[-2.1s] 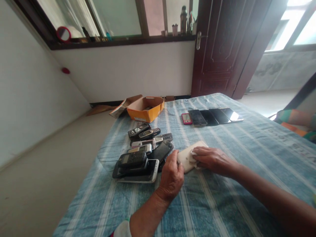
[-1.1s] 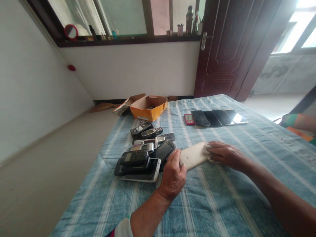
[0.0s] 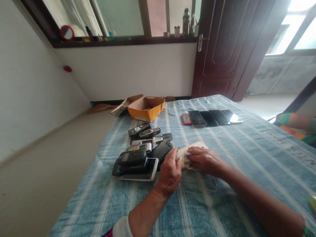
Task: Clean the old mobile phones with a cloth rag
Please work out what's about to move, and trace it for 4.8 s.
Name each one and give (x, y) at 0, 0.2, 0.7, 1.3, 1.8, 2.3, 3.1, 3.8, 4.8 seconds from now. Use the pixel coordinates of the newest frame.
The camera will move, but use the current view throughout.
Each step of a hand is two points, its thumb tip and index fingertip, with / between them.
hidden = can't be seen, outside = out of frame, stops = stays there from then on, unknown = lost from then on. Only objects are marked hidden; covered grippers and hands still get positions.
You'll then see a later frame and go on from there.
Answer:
small white cloth rag: (187, 160) (201, 153) (190, 159) (203, 151) (185, 160) (198, 154) (193, 156) (193, 168) (190, 165)
left hand: (179, 159)/(180, 149) (179, 160)/(179, 150) (180, 158)/(180, 149) (179, 159)/(179, 149) (180, 158)/(179, 149) (180, 158)/(179, 149) (182, 160)/(181, 148) (187, 165)/(189, 151) (182, 160)/(184, 156)
right hand: (189, 165)/(188, 163) (203, 157)/(199, 154) (191, 164)/(189, 161) (204, 156)/(200, 153) (188, 164)/(187, 162) (199, 159)/(196, 156) (193, 159)/(189, 161) (189, 162)/(183, 158) (197, 165)/(192, 167)

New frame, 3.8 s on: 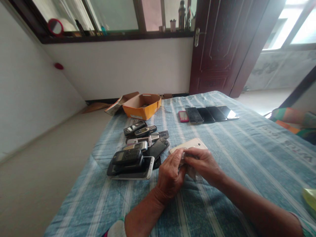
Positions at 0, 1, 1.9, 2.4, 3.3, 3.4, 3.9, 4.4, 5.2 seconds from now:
small white cloth rag: (188, 166) (185, 163) (185, 162) (182, 158) (184, 160) (187, 160) (188, 162) (188, 163) (188, 164)
left hand: (183, 163)/(184, 149) (177, 158)/(180, 154) (187, 164)/(187, 157) (178, 161)/(181, 159) (190, 167)/(188, 164) (190, 165)/(190, 159) (184, 157)/(184, 157) (187, 159)/(184, 158) (186, 162)/(187, 160)
right hand: (184, 160)/(178, 156) (193, 162)/(188, 165) (188, 161)/(182, 161) (187, 159)/(184, 151) (186, 162)/(187, 164) (188, 159)/(187, 161) (190, 160)/(187, 160) (188, 161)/(186, 157) (188, 162)/(182, 158)

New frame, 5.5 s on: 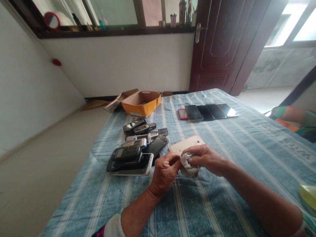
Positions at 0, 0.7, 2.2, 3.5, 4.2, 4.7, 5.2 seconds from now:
small white cloth rag: (188, 164) (190, 160) (177, 158) (178, 156) (179, 157) (179, 158) (196, 146)
left hand: (187, 159)/(184, 161) (184, 156)/(175, 147) (179, 158)/(177, 147) (179, 161)/(177, 147) stops
right hand: (187, 163)/(183, 161) (189, 158)/(183, 154) (180, 158)/(180, 161) (179, 151)/(178, 155) (189, 157)/(185, 159) (182, 164)/(179, 165) (200, 151)/(194, 153)

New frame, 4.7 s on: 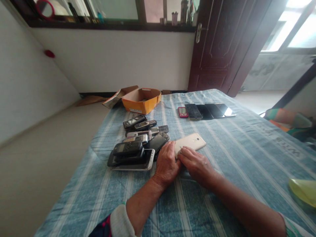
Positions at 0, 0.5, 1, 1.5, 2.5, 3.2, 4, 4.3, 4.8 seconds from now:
small white cloth rag: (180, 153) (195, 143) (196, 142) hidden hidden hidden hidden hidden hidden
left hand: (179, 156)/(176, 142) (178, 157)/(177, 143) (178, 157)/(177, 143) (178, 156)/(177, 143) (180, 154)/(171, 134) (179, 153)/(172, 136) stops
right hand: (182, 160)/(179, 160) (200, 147)/(194, 150) (200, 147)/(195, 150) (191, 152)/(188, 156) (174, 139)/(174, 143) (177, 137)/(177, 141) (189, 133)/(187, 136) (180, 137)/(179, 139) (178, 136)/(177, 140)

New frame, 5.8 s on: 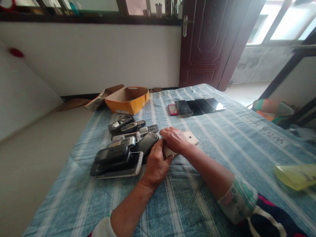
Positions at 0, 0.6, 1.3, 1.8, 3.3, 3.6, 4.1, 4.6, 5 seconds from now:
left hand: (170, 155)/(167, 140) (171, 155)/(167, 140) (170, 155)/(166, 140) (170, 155)/(167, 140) (170, 155)/(161, 134) (171, 155)/(162, 134) (171, 155)/(162, 135) (171, 156)/(165, 137) (171, 156)/(165, 136)
right hand: (164, 136)/(163, 138) (169, 136)/(169, 139) (182, 129)/(180, 133) (181, 131)/(179, 134) (169, 135)/(169, 139) (171, 134)/(171, 138) (168, 136)/(169, 140) (190, 129)/(187, 133) (175, 136)/(173, 138)

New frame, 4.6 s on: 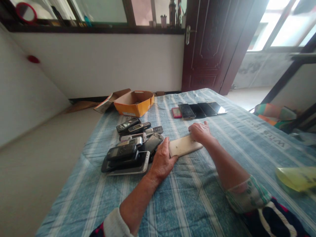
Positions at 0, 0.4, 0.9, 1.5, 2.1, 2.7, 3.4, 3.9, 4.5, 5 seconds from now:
right hand: (193, 130)/(191, 135) (179, 137)/(177, 139) (173, 141)/(168, 139) (172, 141)/(164, 131) (170, 141)/(162, 131) (177, 138)/(172, 137) (172, 140)/(168, 142) (179, 139)/(176, 141) (177, 140)/(174, 142) (175, 141)/(171, 142)

